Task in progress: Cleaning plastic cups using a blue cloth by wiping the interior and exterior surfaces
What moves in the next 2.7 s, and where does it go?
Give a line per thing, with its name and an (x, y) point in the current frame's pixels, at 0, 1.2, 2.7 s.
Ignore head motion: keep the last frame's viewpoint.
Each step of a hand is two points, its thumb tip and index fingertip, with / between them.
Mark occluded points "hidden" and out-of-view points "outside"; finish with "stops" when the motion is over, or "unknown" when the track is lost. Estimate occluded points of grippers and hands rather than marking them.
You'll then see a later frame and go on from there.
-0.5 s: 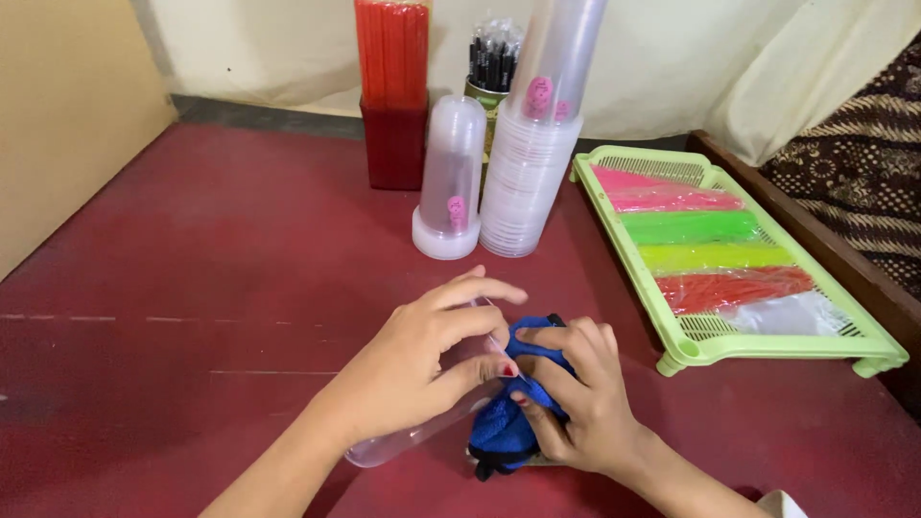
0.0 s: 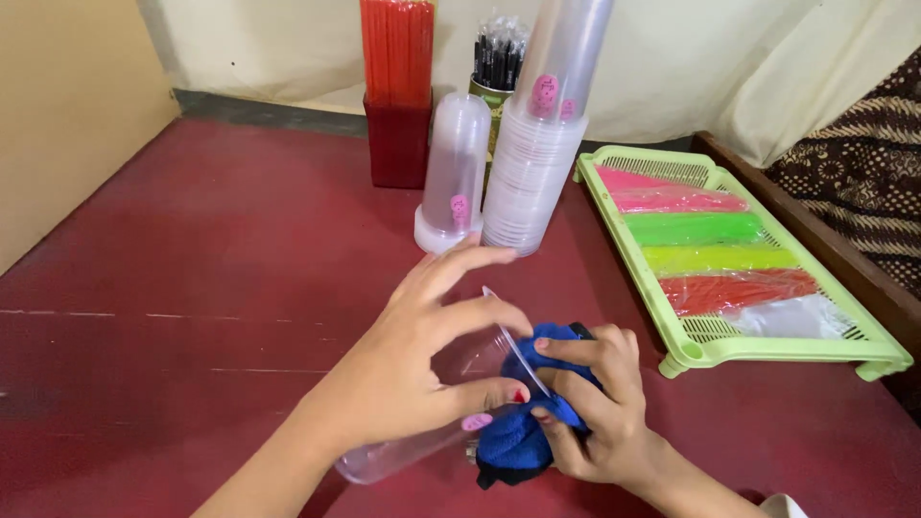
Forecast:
clear plastic cup with pink sticker: (439, 399) (436, 441) (586, 269)
blue cloth with black trim: (530, 406) (547, 416) (597, 363)
left hand: (525, 396)/(524, 345) (485, 325)/(478, 355) (475, 257)/(403, 182)
right hand: (540, 408)/(537, 382) (561, 422)/(540, 381) (582, 293)/(595, 238)

